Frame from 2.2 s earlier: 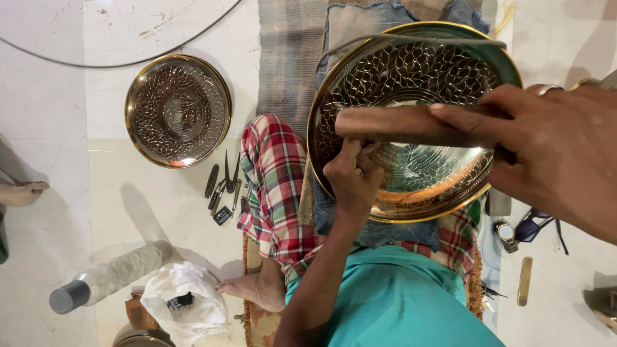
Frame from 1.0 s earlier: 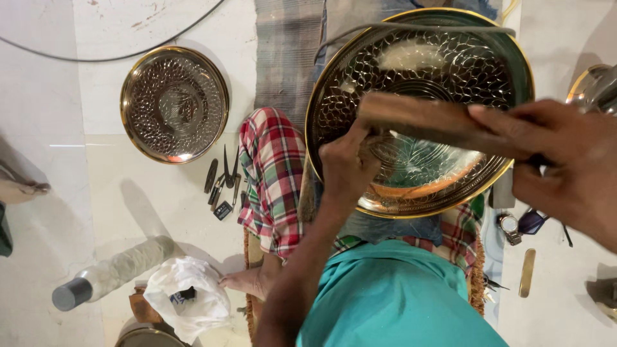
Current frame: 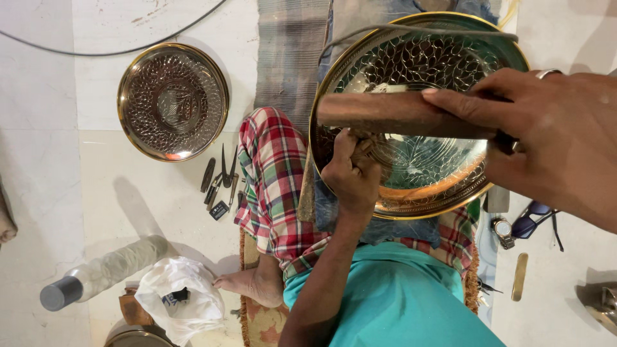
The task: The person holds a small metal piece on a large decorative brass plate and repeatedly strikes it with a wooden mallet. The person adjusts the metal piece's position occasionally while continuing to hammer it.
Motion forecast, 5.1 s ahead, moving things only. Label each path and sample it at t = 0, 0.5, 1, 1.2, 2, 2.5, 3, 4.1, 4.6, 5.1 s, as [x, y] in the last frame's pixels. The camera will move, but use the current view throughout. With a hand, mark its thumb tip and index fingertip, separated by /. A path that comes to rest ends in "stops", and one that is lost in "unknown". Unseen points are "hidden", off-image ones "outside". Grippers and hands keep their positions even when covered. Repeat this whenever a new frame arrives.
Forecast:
wooden mallet stick: [415, 115] [423, 117] [502, 174] [476, 159] [382, 114] [500, 210] [476, 184] [450, 225] [489, 156] [478, 126]
small metal punch: [361, 143] [369, 139] [398, 139] [392, 135] [354, 144] [326, 146] [238, 158] [409, 120] [408, 132] [394, 131]
large engraved brass plate: [419, 116] [419, 116] [419, 116] [419, 116] [419, 116] [401, 123] [391, 123] stops
left hand: [359, 152]/[354, 126] [362, 144]/[367, 117] [371, 136]/[410, 131] [365, 139]/[397, 127] [365, 158]/[349, 130] [341, 153]/[330, 133] [256, 153]/[244, 143] [394, 121]/[421, 113] [381, 138]/[419, 117] [377, 134]/[401, 119]
right hand: [500, 147]/[439, 95] [487, 163]/[444, 90] [484, 218]/[514, 179] [483, 209]/[502, 163] [463, 141]/[391, 86] [457, 214]/[466, 208] [432, 200]/[436, 203] [415, 255]/[424, 243] [491, 211]/[521, 165] [506, 194]/[516, 131]

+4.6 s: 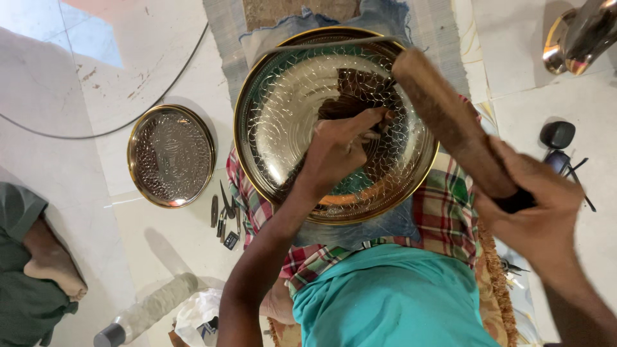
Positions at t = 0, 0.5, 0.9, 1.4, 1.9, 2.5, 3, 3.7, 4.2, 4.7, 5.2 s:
wooden mallet stick: [461, 130] [435, 105] [376, 99] [469, 127] [417, 110] [376, 117] [392, 131] [439, 145] [443, 143] [440, 151] [382, 99]
small metal punch: [380, 125] [365, 129] [354, 136] [383, 131] [365, 134] [348, 143] [348, 152] [384, 144] [379, 137] [379, 145] [354, 153]
left hand: [356, 138]/[385, 109] [351, 136]/[368, 116] [350, 142]/[355, 122] [358, 140]/[388, 119] [355, 149]/[364, 123] [347, 145]/[351, 138] [344, 150]/[352, 132] [363, 150]/[396, 134] [357, 144]/[383, 127] [362, 146]/[390, 134] [345, 149]/[355, 143]
right hand: [480, 187]/[495, 132] [488, 166]/[472, 101] [471, 149]/[417, 89] [479, 187]/[498, 134] [490, 165]/[449, 102] [472, 158]/[409, 101] [479, 163]/[429, 106] [476, 197]/[486, 140] [473, 207]/[474, 144] [481, 198]/[491, 144] [473, 148]/[417, 90]

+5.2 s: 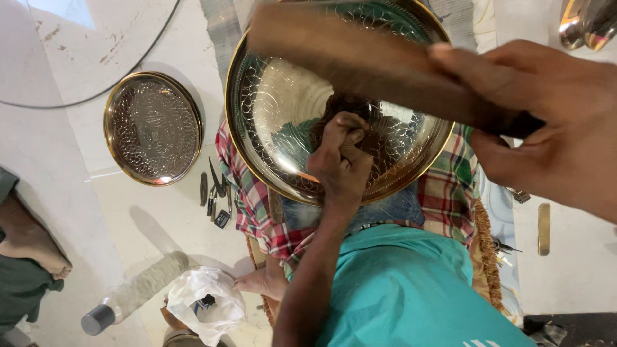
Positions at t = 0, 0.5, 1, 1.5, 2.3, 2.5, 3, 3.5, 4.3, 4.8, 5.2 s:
wooden mallet stick: [390, 72] [364, 108] [429, 109] [461, 97] [358, 97] [416, 93] [484, 133] [461, 94] [374, 109] [449, 120] [475, 134]
small metal punch: [354, 131] [351, 141] [372, 115] [378, 115] [355, 135] [370, 124] [388, 123] [379, 120] [343, 139] [373, 127] [390, 131]
left hand: [345, 127]/[356, 120] [359, 141]/[353, 115] [351, 127]/[375, 101] [351, 139]/[371, 109] [347, 138]/[353, 116] [353, 130]/[371, 114] [358, 128]/[391, 116] [354, 138]/[381, 112] [341, 139]/[342, 123] [347, 136]/[379, 120] [362, 132]/[398, 124]
right hand: [485, 130]/[431, 64] [452, 138]/[375, 94] [473, 168]/[457, 102] [498, 168]/[487, 107] [449, 139]/[397, 73] [489, 159]/[459, 92] [486, 197]/[511, 146] [494, 173]/[481, 106] [473, 147]/[409, 84] [488, 197]/[483, 137] [482, 204]/[490, 155]

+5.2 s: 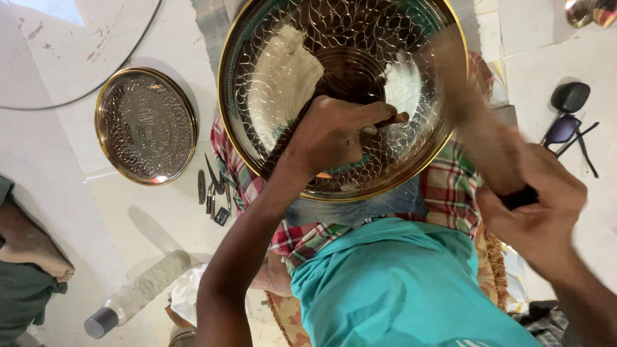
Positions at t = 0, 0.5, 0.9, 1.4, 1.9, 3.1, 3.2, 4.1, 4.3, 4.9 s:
wooden mallet stick: [479, 120] [451, 149] [501, 138] [441, 103] [371, 111] [455, 95] [423, 111] [410, 115] [471, 107] [429, 115]
small metal punch: [390, 120] [377, 114] [389, 121] [368, 114] [337, 146] [373, 115] [364, 119] [360, 128] [379, 117] [368, 126]
left hand: [361, 123]/[399, 113] [352, 115]/[385, 105] [354, 121]/[398, 108] [348, 129]/[370, 103] [335, 138]/[335, 122] [343, 131]/[372, 104] [345, 129]/[366, 104] [348, 132]/[366, 117] [353, 126]/[380, 110] [351, 141]/[376, 109]
right hand: [488, 193]/[495, 142] [469, 206]/[483, 153] [477, 205]/[498, 158] [495, 162]/[491, 90] [481, 124]/[399, 88] [489, 169]/[482, 112] [486, 169]/[478, 101] [494, 163]/[477, 98] [488, 178]/[503, 120] [485, 162]/[500, 110]

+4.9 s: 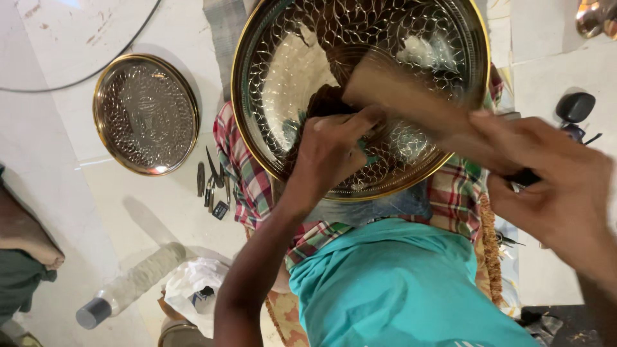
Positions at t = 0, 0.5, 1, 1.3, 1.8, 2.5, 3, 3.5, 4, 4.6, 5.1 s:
wooden mallet stick: [436, 118] [397, 114] [499, 182] [501, 146] [476, 169] [480, 130] [485, 73] [428, 88] [413, 95] [419, 75] [389, 90]
small metal punch: [374, 125] [332, 142] [221, 150] [220, 172] [371, 71] [390, 85] [380, 90] [361, 100] [356, 107] [347, 113] [334, 125]
left hand: [356, 140]/[383, 109] [333, 136]/[339, 119] [235, 144]/[226, 141] [230, 167]/[216, 160] [371, 86]/[386, 63] [352, 94]/[390, 64] [348, 96]/[382, 74] [345, 103]/[373, 87] [345, 116]/[369, 92] [337, 110]/[354, 104] [333, 119]/[347, 105]
right hand: [489, 167]/[507, 116] [500, 148]/[446, 88] [460, 206]/[466, 201] [472, 180]/[480, 167] [447, 204]/[452, 195] [464, 188]/[483, 157] [506, 141]/[522, 64] [492, 144]/[482, 86] [487, 142]/[466, 83] [481, 139]/[467, 67] [486, 123]/[415, 69]

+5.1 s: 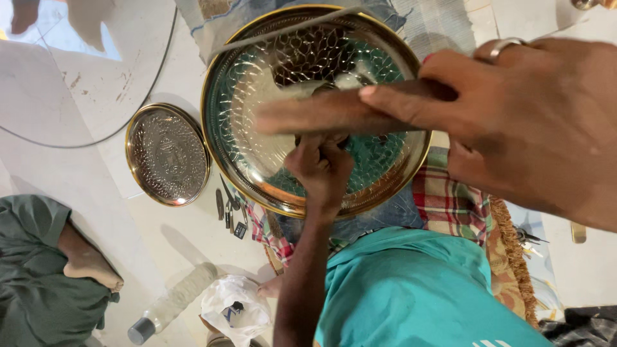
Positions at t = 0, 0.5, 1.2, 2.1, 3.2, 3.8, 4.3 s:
wooden mallet stick: [359, 109] [449, 128] [466, 88] [397, 72] [510, 132] [489, 133] [461, 127]
small metal punch: [324, 143] [360, 109] [363, 109] [349, 116] [383, 78] [404, 86] [400, 94]
left hand: [322, 137]/[332, 123] [331, 111]/[364, 89] [325, 116]/[360, 98] [335, 141]/[346, 110] [371, 82]/[390, 60] [376, 88]/[416, 77] [370, 93]/[414, 82]
right hand: [464, 126]/[378, 87] [468, 198]/[473, 137] [477, 158]/[490, 87] [460, 144]/[426, 70] [467, 180]/[484, 156] [460, 199]/[504, 152] [455, 194]/[484, 143]

